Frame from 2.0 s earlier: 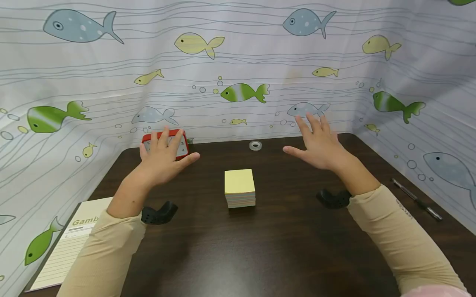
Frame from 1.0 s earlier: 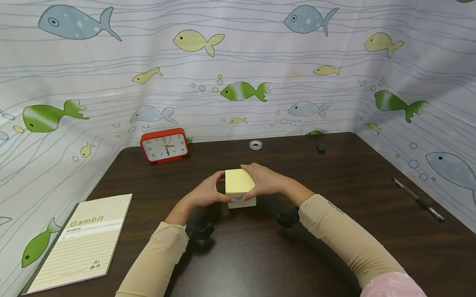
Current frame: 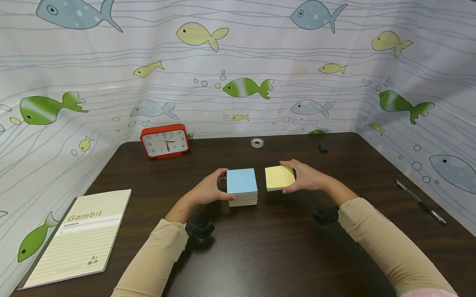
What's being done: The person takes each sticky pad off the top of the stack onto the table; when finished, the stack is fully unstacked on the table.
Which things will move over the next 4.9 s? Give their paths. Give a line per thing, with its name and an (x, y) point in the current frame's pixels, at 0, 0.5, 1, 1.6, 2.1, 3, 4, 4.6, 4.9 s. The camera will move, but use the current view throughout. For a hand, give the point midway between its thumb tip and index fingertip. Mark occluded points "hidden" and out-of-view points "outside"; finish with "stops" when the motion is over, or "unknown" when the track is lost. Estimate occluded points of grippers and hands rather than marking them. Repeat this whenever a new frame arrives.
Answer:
yellow sticky pad: (280, 177) (277, 189) (281, 194) stops
blue sticky pad: (242, 181) (242, 181) (241, 182) (268, 177) (302, 182) (317, 192) stops
yellow sticky pad: hidden hidden hidden (241, 184) (241, 184) (241, 184) (252, 182) (294, 181) (312, 181)
right hand: (278, 177) (274, 186) (238, 182) (265, 178) (299, 183) (273, 174) (249, 183) (292, 182) (310, 183)

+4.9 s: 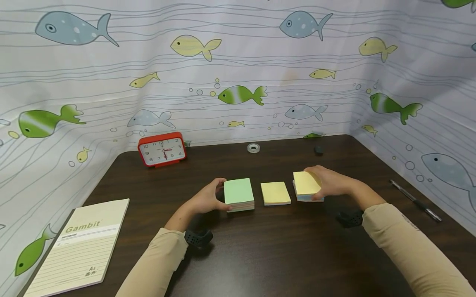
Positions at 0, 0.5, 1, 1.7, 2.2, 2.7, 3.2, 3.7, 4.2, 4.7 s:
yellow sticky pad: (306, 183) (333, 183) (336, 187) stops
green sticky pad: (238, 191) (238, 191) (238, 191) (238, 191) (240, 189) (247, 206) (239, 235) stops
blue sticky pad: hidden hidden hidden hidden (228, 191) (228, 191) (228, 191) (228, 191) (234, 192) (248, 191)
right hand: (305, 185) (333, 185) (325, 180) (243, 185) (238, 190) (243, 208) (235, 236) (231, 189) (232, 193) (247, 193)

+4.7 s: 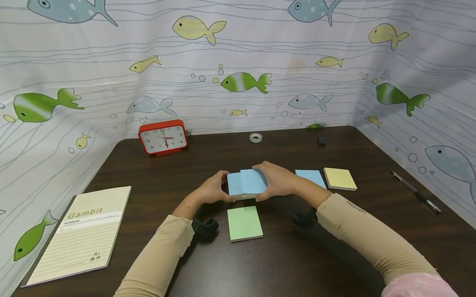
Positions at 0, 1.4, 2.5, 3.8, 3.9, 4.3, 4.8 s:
blue sticky pad: (254, 181) (288, 217) stops
blue sticky pad: (235, 185) (235, 185) (251, 179) (317, 208) (320, 210) (324, 213) (324, 213)
right hand: (250, 183) (253, 184) (245, 181) (311, 210) (314, 212) (307, 191) (259, 180)

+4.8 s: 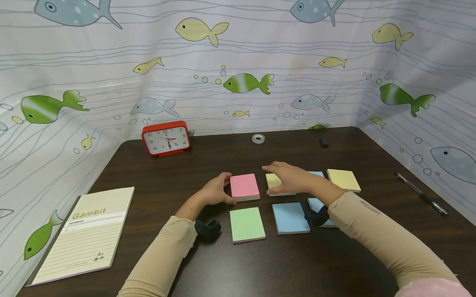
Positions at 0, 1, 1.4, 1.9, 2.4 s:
pink sticky pad: (245, 186) (249, 183) (269, 187) (293, 194) (328, 202)
right hand: (261, 181) (247, 187) (266, 191) (290, 198) (326, 205)

